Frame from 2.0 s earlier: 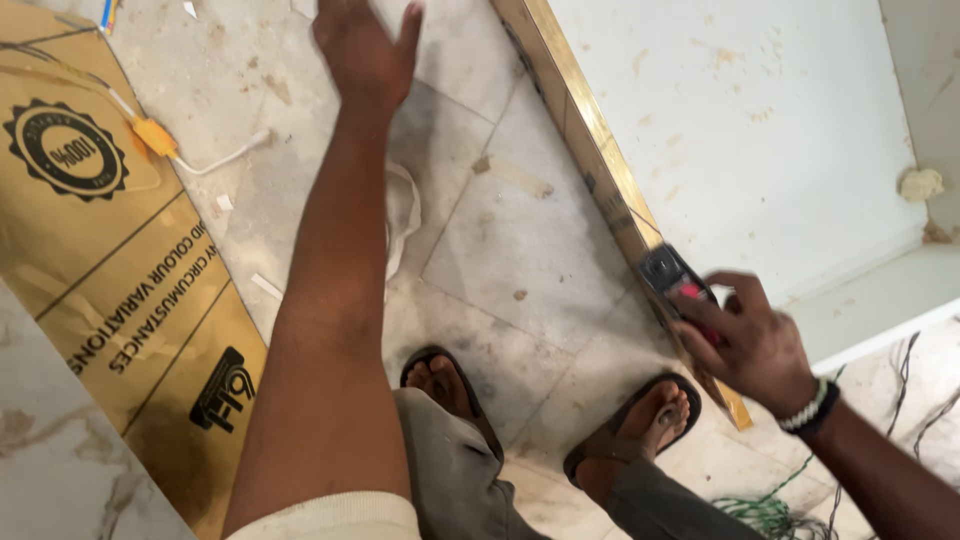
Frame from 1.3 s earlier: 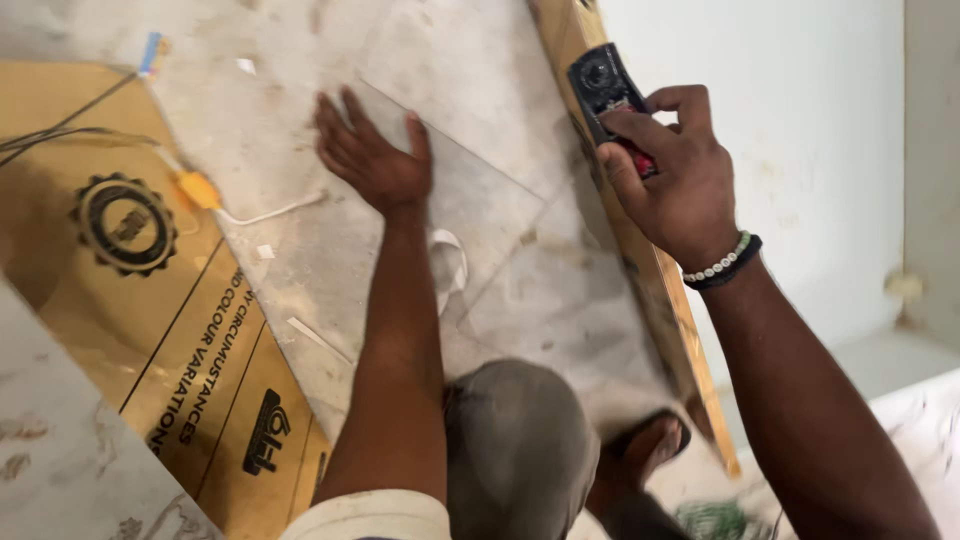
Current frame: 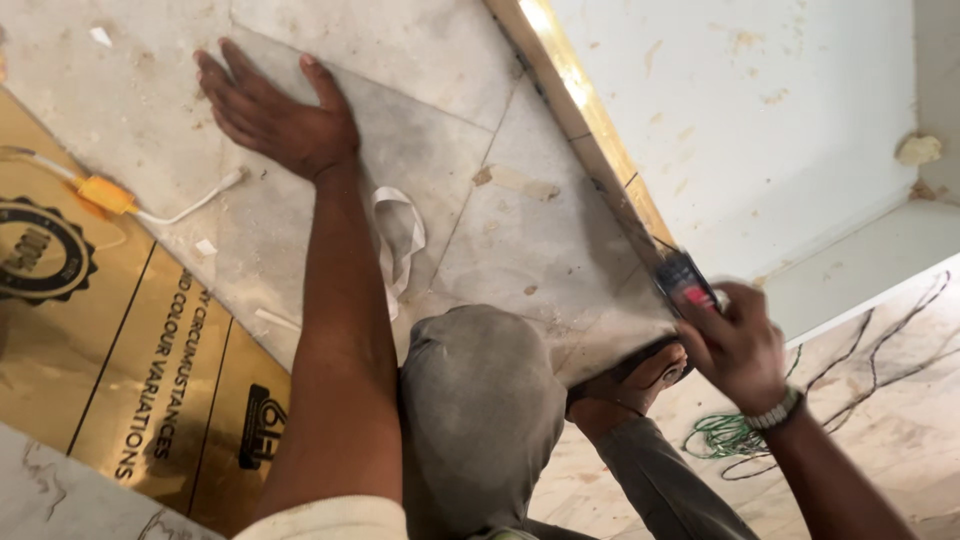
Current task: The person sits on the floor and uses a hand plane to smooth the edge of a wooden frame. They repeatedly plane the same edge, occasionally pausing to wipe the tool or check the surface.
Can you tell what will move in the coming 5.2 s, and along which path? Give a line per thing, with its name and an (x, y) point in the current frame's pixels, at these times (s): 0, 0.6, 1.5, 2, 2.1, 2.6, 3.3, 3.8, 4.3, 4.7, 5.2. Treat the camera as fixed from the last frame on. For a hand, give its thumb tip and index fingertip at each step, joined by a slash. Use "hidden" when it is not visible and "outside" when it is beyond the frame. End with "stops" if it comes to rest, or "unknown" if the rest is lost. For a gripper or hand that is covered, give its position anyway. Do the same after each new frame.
small black and red hand plane: (694, 301) (629, 195) (596, 138) outside outside (670, 253) outside outside (864, 217) (881, 136) (547, 270)
left hand: (300, 60)/(217, 48) (301, 64)/(217, 51) (307, 68)/(212, 52) (306, 68)/(208, 48) (306, 72)/(209, 52) (307, 66)/(211, 47) (311, 72)/(212, 52) (306, 69)/(206, 52) (304, 56)/(216, 45) (341, 108)/(296, 84) (570, 263)/(573, 229)
right hand: (665, 316)/(676, 288) (617, 229)/(627, 205) (585, 170)/(596, 144) outside outside (652, 269)/(663, 238) outside outside (867, 207)/(848, 185) (846, 159)/(915, 77) (563, 337)/(559, 284)

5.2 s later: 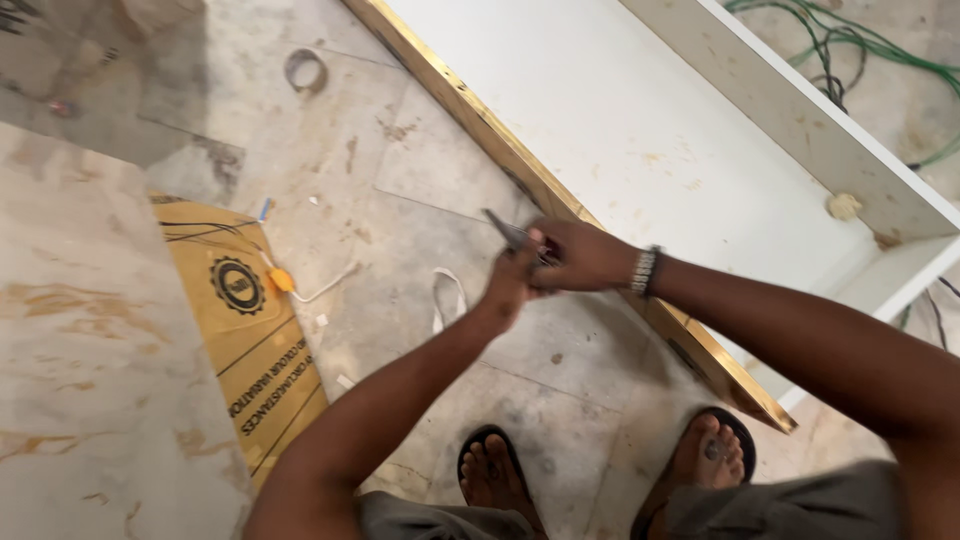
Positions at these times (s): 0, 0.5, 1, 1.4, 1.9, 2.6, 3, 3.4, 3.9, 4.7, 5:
small black and red hand plane: (522, 245) (556, 240) (581, 245) (584, 255) (571, 260) (570, 236) (572, 232) (571, 260) (590, 245) (587, 239) (589, 227)
left hand: (532, 232)/(550, 243) (583, 252)/(563, 230) (606, 261)/(570, 230) (614, 276)/(604, 257) (570, 237)/(561, 246) (558, 222)/(558, 216) (573, 227)/(563, 219) (568, 228)/(576, 247) (514, 196)/(527, 218) (564, 235)/(565, 235) (562, 197)/(561, 226)
right hand: (533, 277)/(529, 248) (574, 212)/(557, 219) (580, 229)/(578, 232) (596, 223)/(588, 240) (573, 239)/(561, 256) (587, 228)/(562, 222) (590, 233)/(570, 214) (569, 274)/(571, 251) (597, 241)/(596, 261) (592, 243)/(587, 239) (599, 239)/(583, 220)

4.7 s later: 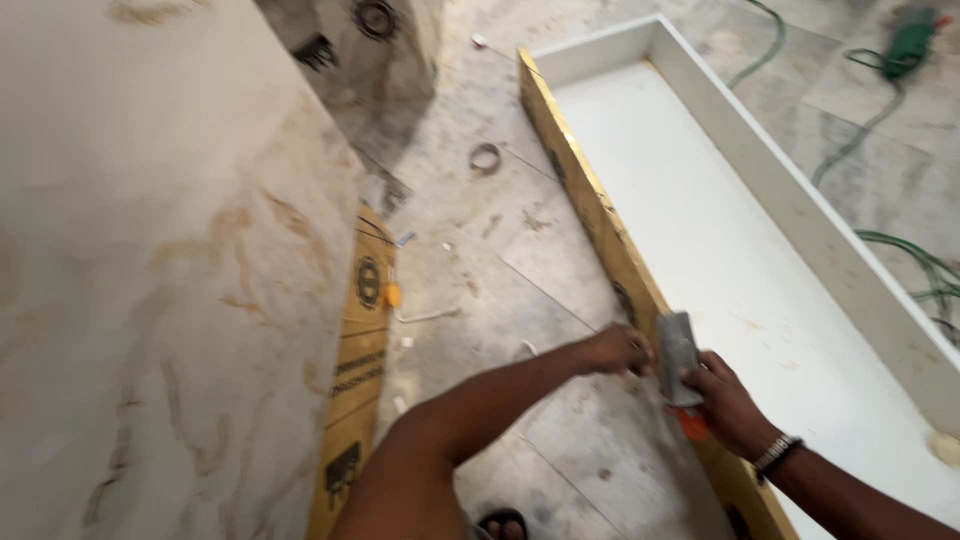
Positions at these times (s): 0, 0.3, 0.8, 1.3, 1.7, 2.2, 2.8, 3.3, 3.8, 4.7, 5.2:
small black and red hand plane: (681, 368) (693, 353) (687, 368) (679, 371) (675, 369) (686, 365) (675, 369) (679, 369) (684, 366) (666, 320) (689, 294)
left hand: (655, 359)/(653, 361) (675, 319)/(660, 347) (679, 333)/(672, 318) (673, 324)/(670, 311) (664, 315)/(664, 303) (650, 288)/(636, 297) (650, 274)/(643, 294) (664, 313)/(658, 316) (642, 283)/(640, 293) (655, 279)/(653, 289) (650, 229)/(656, 232)
right hand: (687, 371)/(680, 368) (701, 366)/(688, 346) (697, 383)/(682, 357) (687, 380)/(672, 359) (685, 379)/(668, 357) (692, 379)/(678, 358) (686, 388)/(669, 361) (690, 383)/(673, 361) (700, 368)/(672, 355) (675, 328)/(660, 314) (693, 300)/(686, 291)

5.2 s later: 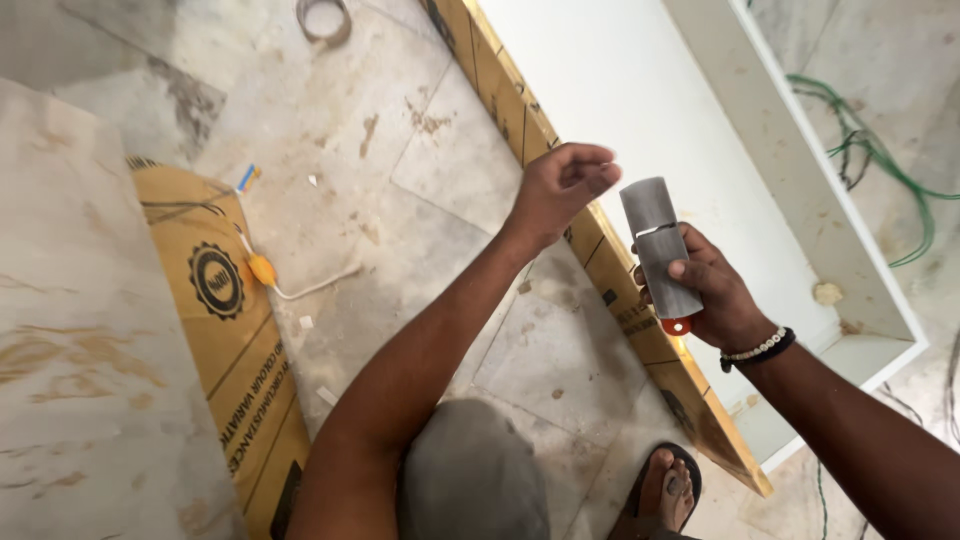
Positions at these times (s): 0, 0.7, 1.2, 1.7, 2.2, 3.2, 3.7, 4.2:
small black and red hand plane: (662, 252) (732, 258) (779, 368) (761, 377) (741, 363) (814, 369) (796, 358) (739, 340)
left hand: (613, 171)/(611, 160) (612, 257)/(592, 273) (664, 324)/(629, 346) (674, 320)/(636, 347) (678, 327)/(649, 344) (641, 405)/(696, 352) (641, 394)/(686, 330) (658, 379)/(665, 315)
right hand: (672, 267)/(653, 241) (726, 277)/(728, 250) (806, 385)/(759, 351) (766, 396)/(747, 366) (758, 382)/(725, 346) (844, 373)/(802, 352) (837, 371)/(772, 345) (754, 362)/(742, 350)

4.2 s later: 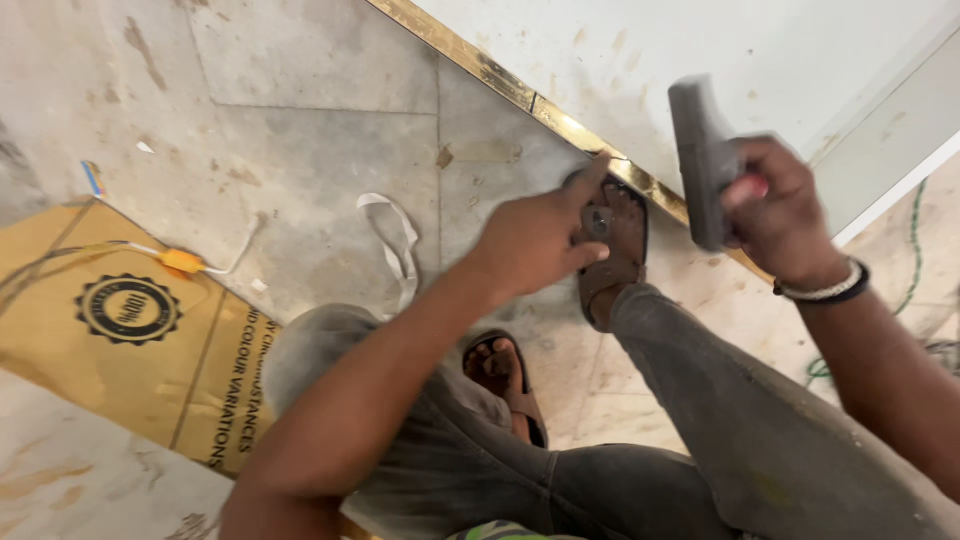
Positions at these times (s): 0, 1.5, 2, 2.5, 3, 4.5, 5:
small black and red hand plane: (705, 165) (620, 168) (421, 21) (683, 227) outside (590, 140) (549, 124)
left hand: (604, 247)/(602, 152) (494, 195)/(444, 171) (474, 190)/(427, 173) (555, 207)/(504, 176) (466, 212)/(419, 188) (451, 106)/(472, 109) (454, 111)/(477, 139)
right hand: (725, 199)/(715, 175) (627, 209)/(626, 180) (451, 67)/(434, 33) (679, 256)/(681, 230) (378, 27)/(372, 0) (594, 183)/(595, 151) (554, 159)/(549, 129)

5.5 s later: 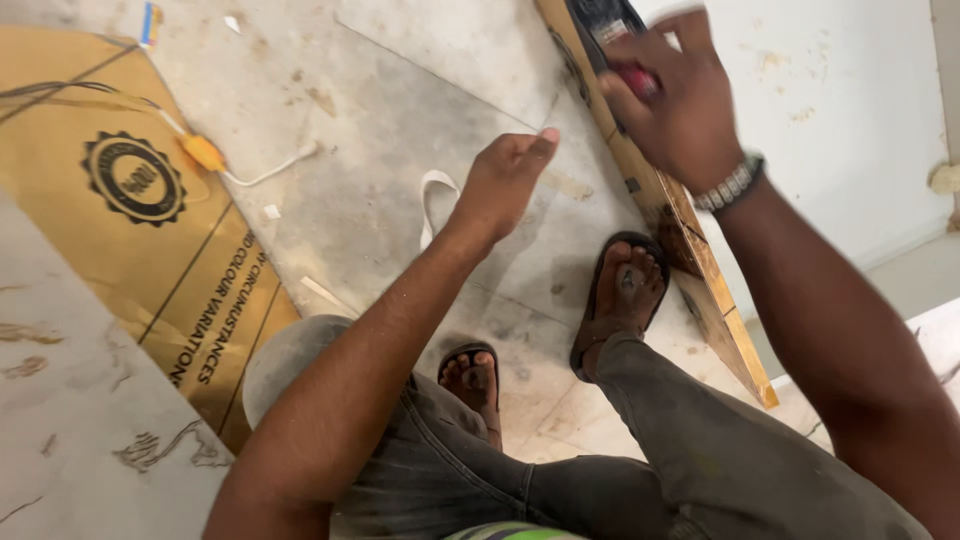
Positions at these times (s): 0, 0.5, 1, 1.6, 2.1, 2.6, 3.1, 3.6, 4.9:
small black and red hand plane: (618, 42) (723, 312) (625, 95) (743, 334) (630, 97) (720, 315) (665, 191) (689, 254) (743, 368)
left hand: (556, 137)/(533, 175) (646, 133)/(617, 148) (556, 106)/(547, 129) (688, 144)/(635, 184) (526, 51)/(549, 90) (615, 124)/(608, 143) (580, 133)/(573, 139) (600, 138)/(588, 147) (664, 167)/(646, 185)
right hand: (610, 88)/(623, 60) (705, 336)/(715, 314) (616, 139)/(624, 107) (726, 359)/(737, 342) (620, 142)/(633, 110) (708, 347)/(716, 324) (661, 236)/(666, 206) (686, 297)/(690, 269) (726, 396)/(736, 376)

